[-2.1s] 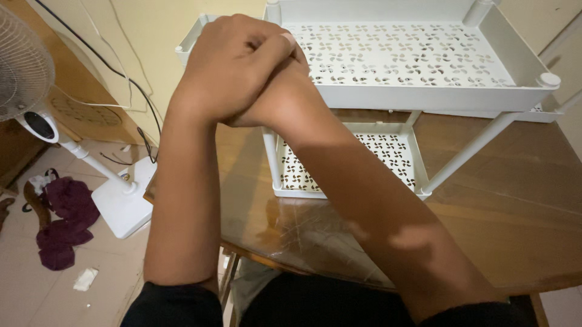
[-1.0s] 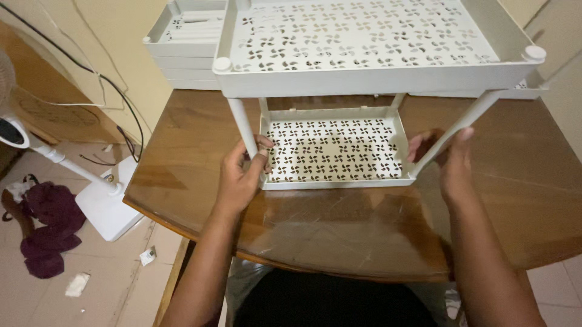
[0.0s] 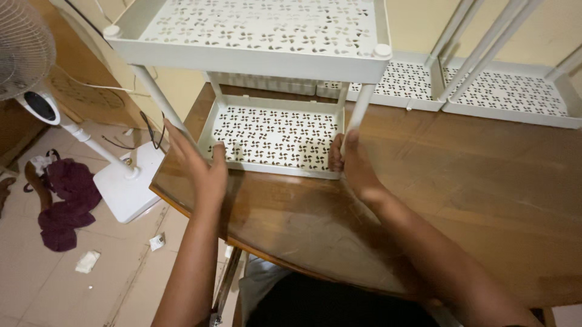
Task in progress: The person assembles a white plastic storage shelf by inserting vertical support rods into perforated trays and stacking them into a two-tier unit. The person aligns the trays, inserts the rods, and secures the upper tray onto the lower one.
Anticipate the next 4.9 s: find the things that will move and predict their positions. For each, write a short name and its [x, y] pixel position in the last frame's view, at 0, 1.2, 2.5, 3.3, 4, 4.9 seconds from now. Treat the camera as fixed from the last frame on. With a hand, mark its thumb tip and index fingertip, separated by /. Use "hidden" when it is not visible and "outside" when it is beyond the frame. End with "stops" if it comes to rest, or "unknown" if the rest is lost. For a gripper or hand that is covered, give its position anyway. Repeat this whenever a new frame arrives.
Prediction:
white two-tier plastic shelf: [264, 91] [247, 79] stops
white hooked tray with four rods: [396, 80] [396, 80] [408, 62] [428, 76] [462, 108] [478, 90]
white tray with four rods: [507, 93] [507, 93] [543, 74] outside outside outside
left hand: [219, 146]/[165, 119] [306, 178]/[309, 175] [394, 140]/[395, 111] [405, 156]/[411, 126] [452, 194]/[464, 159] [418, 83]/[412, 54]
right hand: [358, 134]/[340, 159] [323, 143]/[326, 135] [464, 133]/[472, 121] [521, 131]/[532, 116] outside [461, 43]/[458, 25]

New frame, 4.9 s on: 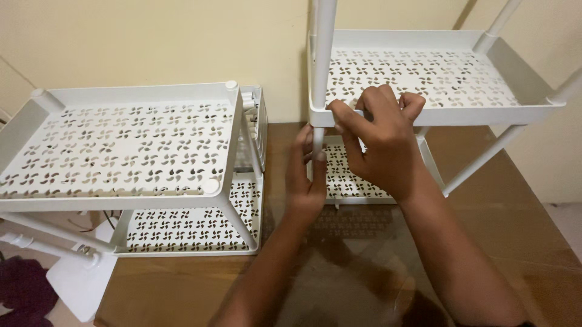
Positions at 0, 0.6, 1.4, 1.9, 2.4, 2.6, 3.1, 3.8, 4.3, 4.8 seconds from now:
white two-tier plastic shelf: [150, 182] [150, 182] [150, 182] [150, 182] [150, 182] [150, 182] [150, 182] [150, 182] [146, 160] [141, 162]
white hooked tray with four rods: [359, 173] [356, 177] [370, 172] [371, 160] [368, 135] [361, 133] [368, 125] [333, 128] stops
white tray with four rods: [423, 77] [422, 85] [499, 67] outside [554, 183] [515, 190] [443, 212] [364, 222] [334, 210] [325, 209]
left hand: [322, 153]/[310, 127] [320, 152]/[311, 127] [325, 174]/[325, 162] [327, 198]/[325, 174] [332, 171]/[316, 150] [327, 167]/[315, 145] [329, 154]/[309, 129] [252, 199]/[250, 194] [243, 215]/[231, 205] [236, 234]/[212, 211]
right hand: [343, 122]/[333, 110] [342, 124]/[334, 111] [440, 120]/[437, 102] [560, 203]/[571, 185] [495, 232]/[497, 219] [443, 239]/[445, 234] [387, 260]/[381, 247] [328, 254]/[321, 241] [299, 242]/[294, 233] [292, 238]/[290, 232]

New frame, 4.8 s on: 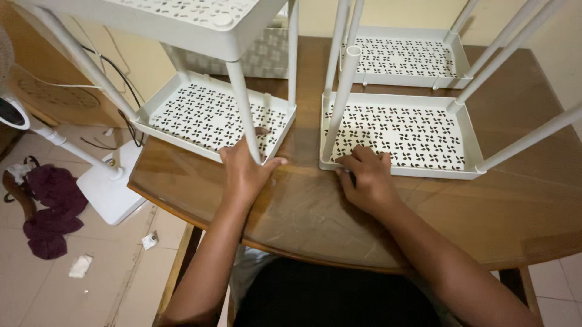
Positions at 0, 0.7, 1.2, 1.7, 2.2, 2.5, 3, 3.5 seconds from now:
white two-tier plastic shelf: [200, 68] [195, 75] [200, 81] [203, 81] [201, 91] [208, 97] [214, 90] [209, 90]
left hand: [283, 162]/[261, 136] [222, 132]/[191, 130] [190, 152]/[164, 145] [221, 177]/[191, 160] [167, 171]/[155, 150] [162, 179]/[161, 152] [157, 155]/[132, 144] [261, 172]/[246, 148]
right hand: [340, 172]/[339, 166] [338, 175]/[339, 165] [334, 157]/[337, 144] [298, 164]/[294, 133] [275, 179]/[276, 150] [266, 189]/[273, 159] [258, 198]/[273, 175] [252, 201]/[258, 175]

